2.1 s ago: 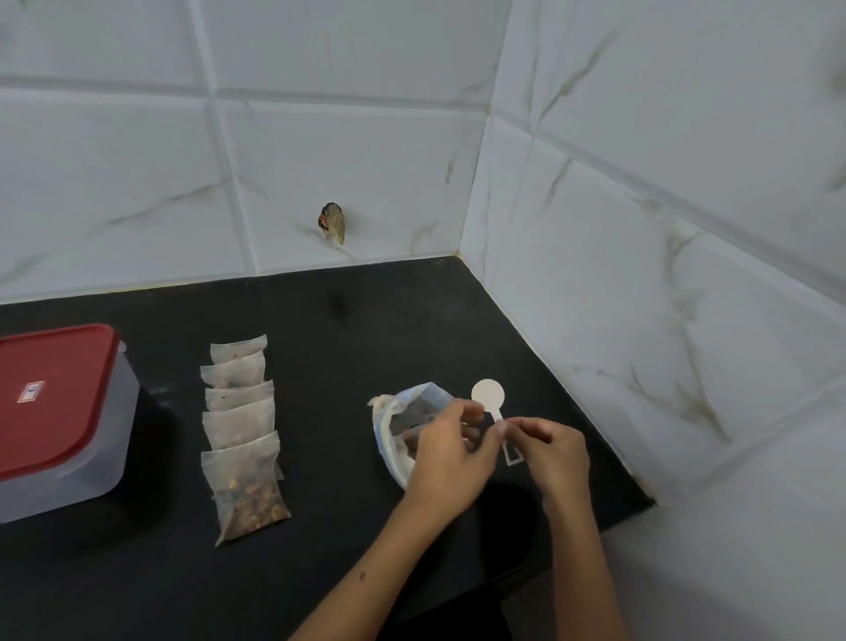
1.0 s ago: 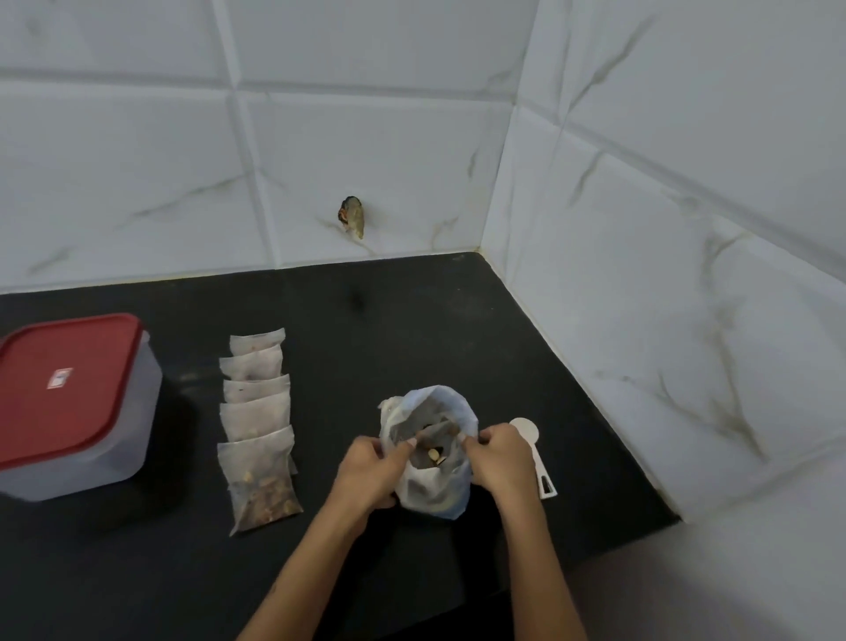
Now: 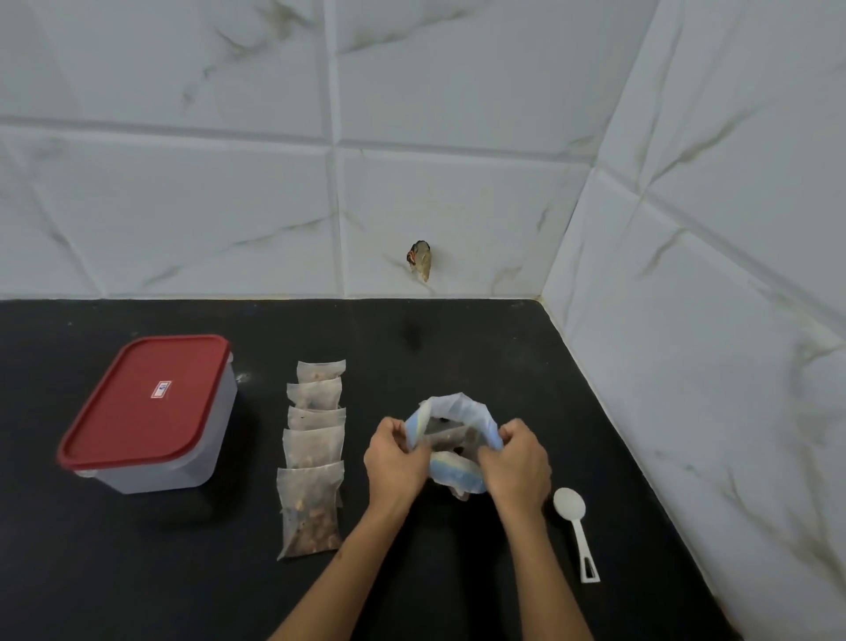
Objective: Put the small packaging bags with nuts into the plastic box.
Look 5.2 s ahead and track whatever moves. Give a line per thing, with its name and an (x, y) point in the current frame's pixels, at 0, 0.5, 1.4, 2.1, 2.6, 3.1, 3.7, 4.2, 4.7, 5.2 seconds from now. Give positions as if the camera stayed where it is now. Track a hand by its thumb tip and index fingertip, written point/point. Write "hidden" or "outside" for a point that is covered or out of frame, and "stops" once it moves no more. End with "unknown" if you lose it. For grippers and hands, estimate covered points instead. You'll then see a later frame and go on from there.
large clear zip bag with blue seal: (452, 444) (440, 439) (433, 443) (439, 444) (441, 448) (430, 437) (434, 431) (439, 450) (438, 465) (441, 481)
left hand: (425, 442)/(412, 442) (440, 439)/(429, 429) (418, 440)/(399, 424) (406, 414)/(390, 392) (429, 399)/(421, 395) (418, 415)/(412, 419) (429, 455)/(433, 437) (435, 453)/(428, 452) (410, 463)/(398, 465) (400, 457)/(402, 452)
right hand: (485, 447)/(494, 442) (462, 464)/(462, 447) (468, 428)/(475, 426) (446, 410)/(453, 394) (449, 374)/(454, 374) (463, 429)/(462, 442) (463, 455)/(454, 437) (453, 470)/(460, 450) (480, 458)/(483, 453) (486, 452)/(482, 440)

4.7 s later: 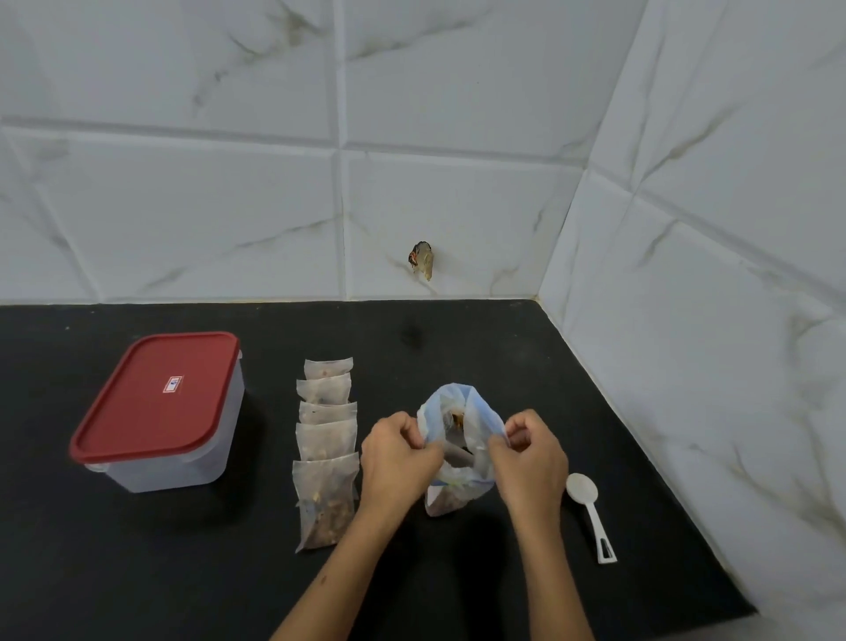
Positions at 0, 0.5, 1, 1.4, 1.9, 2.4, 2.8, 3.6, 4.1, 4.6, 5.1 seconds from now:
large clear zip bag with blue seal: (459, 447) (461, 463) (467, 470) (468, 456) (465, 437) (465, 424) (468, 424) (462, 445) (466, 460) stops
left hand: (429, 448)/(419, 448) (418, 443)/(420, 437) (447, 397)/(438, 421) (427, 398)/(430, 385) (444, 389)/(427, 380) (452, 432)/(456, 435) (463, 436)/(462, 420) (435, 399)/(437, 419) (424, 424)/(424, 410) (455, 400)/(449, 411) (424, 407)/(435, 401)
right hand: (497, 441)/(500, 436) (502, 436)/(497, 424) (460, 401)/(459, 424) (476, 393)/(479, 386) (487, 414)/(503, 416) (484, 423)/(482, 440) (504, 431)/(493, 424) (483, 441)/(483, 438) (505, 433)/(517, 433) (484, 406)/(474, 415) (494, 414)/(499, 391)

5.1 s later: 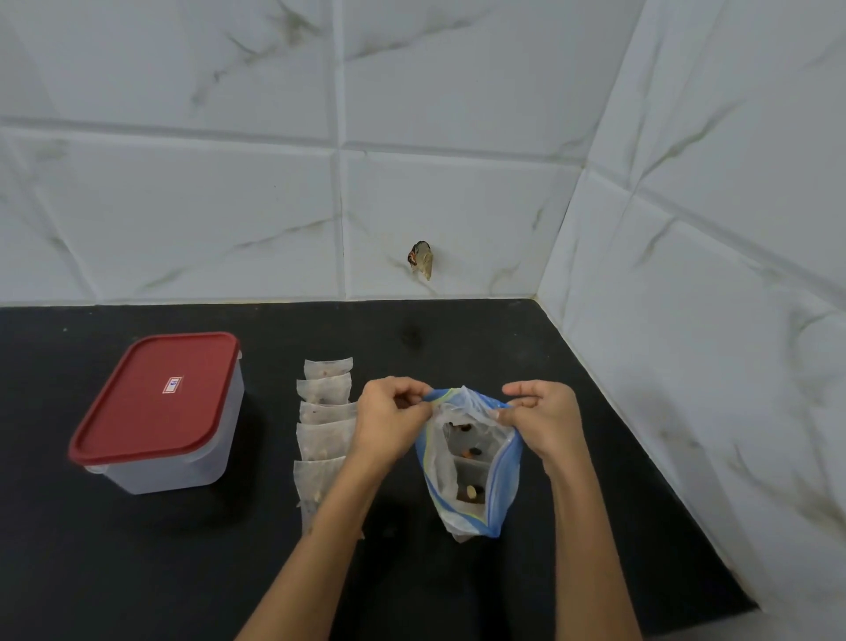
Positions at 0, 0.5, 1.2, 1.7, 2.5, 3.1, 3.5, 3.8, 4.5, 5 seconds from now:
large clear zip bag with blue seal: (468, 463) (465, 469) (466, 457) (480, 456) (473, 456) (474, 457) (502, 446) (496, 450) (495, 447) (509, 459)
left hand: (425, 406)/(436, 399) (463, 402)/(458, 409) (424, 373)/(427, 371) (410, 386)/(416, 386) (515, 400)/(522, 399) (532, 391)/(509, 351) (457, 462)/(412, 372) (454, 465)/(444, 424) (449, 477)/(446, 445) (455, 485)/(451, 445)
right hand: (495, 412)/(500, 389) (473, 400)/(465, 409) (474, 428)/(509, 415) (553, 451)/(559, 443) (488, 509)/(489, 491) (526, 427)/(524, 402) (555, 434)/(545, 423) (570, 409)/(598, 369) (461, 378)/(465, 369) (441, 384)/(456, 382)

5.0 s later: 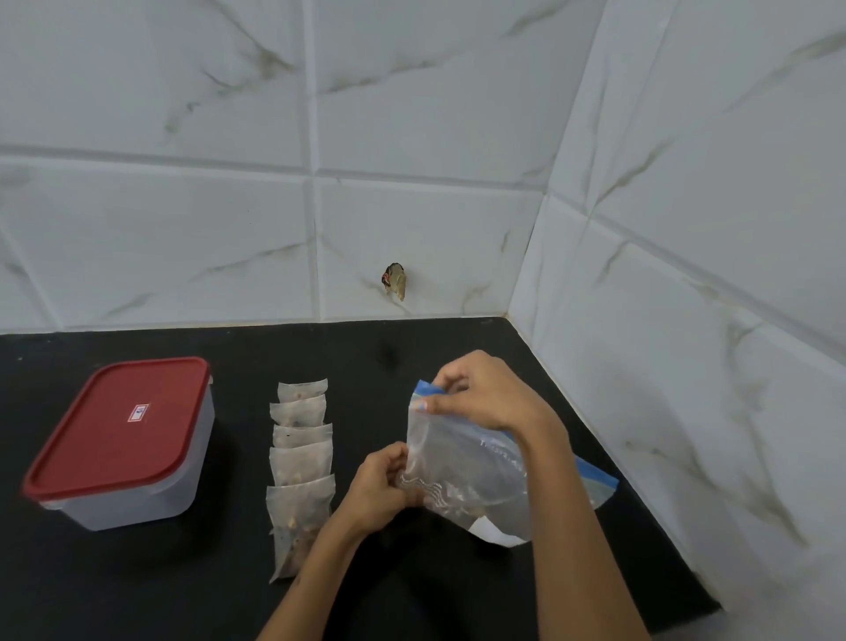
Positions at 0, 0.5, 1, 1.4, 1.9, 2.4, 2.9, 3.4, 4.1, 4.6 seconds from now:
large clear zip bag with blue seal: (481, 473) (482, 472) (486, 468) (468, 463) (463, 460) (465, 467) (465, 466) (468, 468) (457, 454) (450, 442)
left hand: (430, 503)/(426, 462) (422, 517)/(423, 480) (425, 428)/(423, 423) (417, 430)/(409, 431) (411, 418)/(417, 414) (407, 412)/(417, 402) (407, 407)/(415, 407) (418, 411)/(410, 405) (406, 401)/(398, 397) (419, 385)/(380, 327)
right hand: (413, 402)/(427, 400) (535, 478)/(533, 439) (518, 463)/(530, 432) (459, 417)/(463, 406) (452, 416)/(461, 402) (418, 415)/(415, 406) (420, 414)/(412, 403) (420, 416)/(421, 409) (470, 429)/(473, 413) (534, 430)/(534, 420)

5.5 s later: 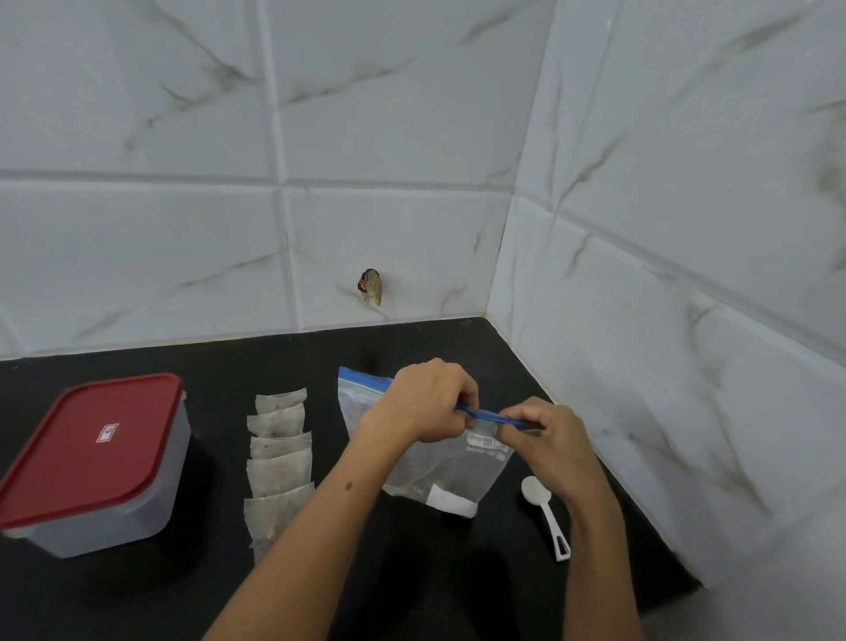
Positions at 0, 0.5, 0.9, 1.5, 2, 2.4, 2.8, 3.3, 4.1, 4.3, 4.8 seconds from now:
large clear zip bag with blue seal: (434, 457) (433, 455) (455, 459) (452, 453) (450, 431) (433, 492) (429, 480) (437, 475) (429, 484) (425, 483) (468, 516)
left hand: (468, 411)/(475, 412) (462, 409)/(462, 400) (443, 402)/(438, 396) (411, 399)/(403, 392) (369, 416)/(373, 411) (359, 476)/(361, 460) (378, 502)/(381, 465) (395, 429)/(365, 461) (420, 449)/(419, 448) (405, 509)/(413, 443) (461, 463)/(450, 452)
right hand: (494, 428)/(491, 419) (505, 424)/(505, 416) (532, 426)/(529, 416) (531, 419)/(529, 405) (517, 436)/(515, 433) (492, 494)/(498, 485) (481, 521)/(476, 496) (494, 451)/(484, 466) (413, 512)/(440, 467) (437, 503)/(445, 455) (501, 524)/(501, 533)

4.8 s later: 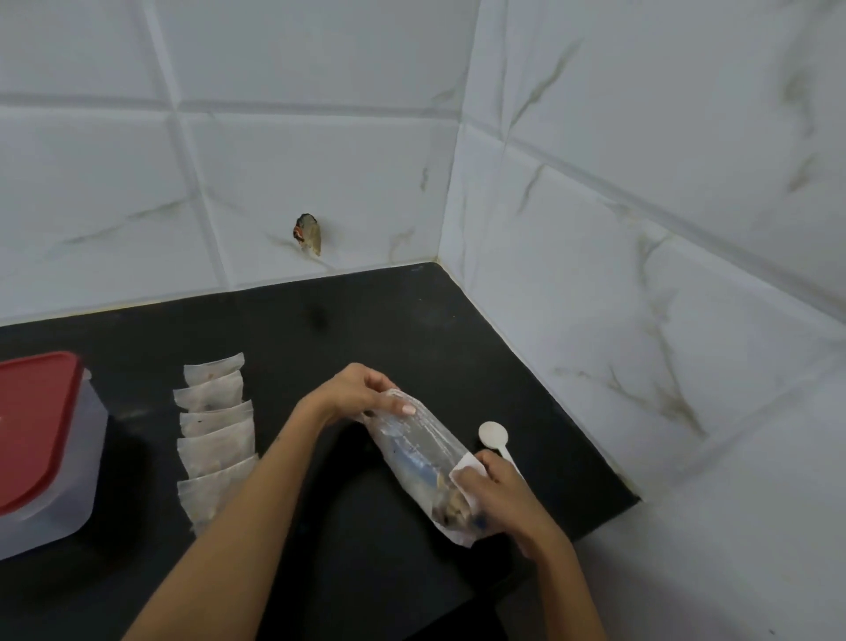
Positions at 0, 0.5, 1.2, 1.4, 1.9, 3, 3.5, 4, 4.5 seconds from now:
large clear zip bag with blue seal: (426, 465) (438, 458) (433, 468) (423, 438) stops
red plastic box lid: (20, 426) (20, 426) (20, 426) (20, 426) (3, 441) outside outside outside outside
left hand: (414, 418)/(404, 406) (441, 395)/(443, 374) (345, 332)/(356, 316) outside/(4, 287) outside outside unknown
right hand: (457, 472)/(458, 480) (433, 475)/(447, 456) (424, 443)/(440, 424) (258, 375)/(267, 362) (25, 359)/(81, 370) (17, 333)/(34, 316) outside outside outside

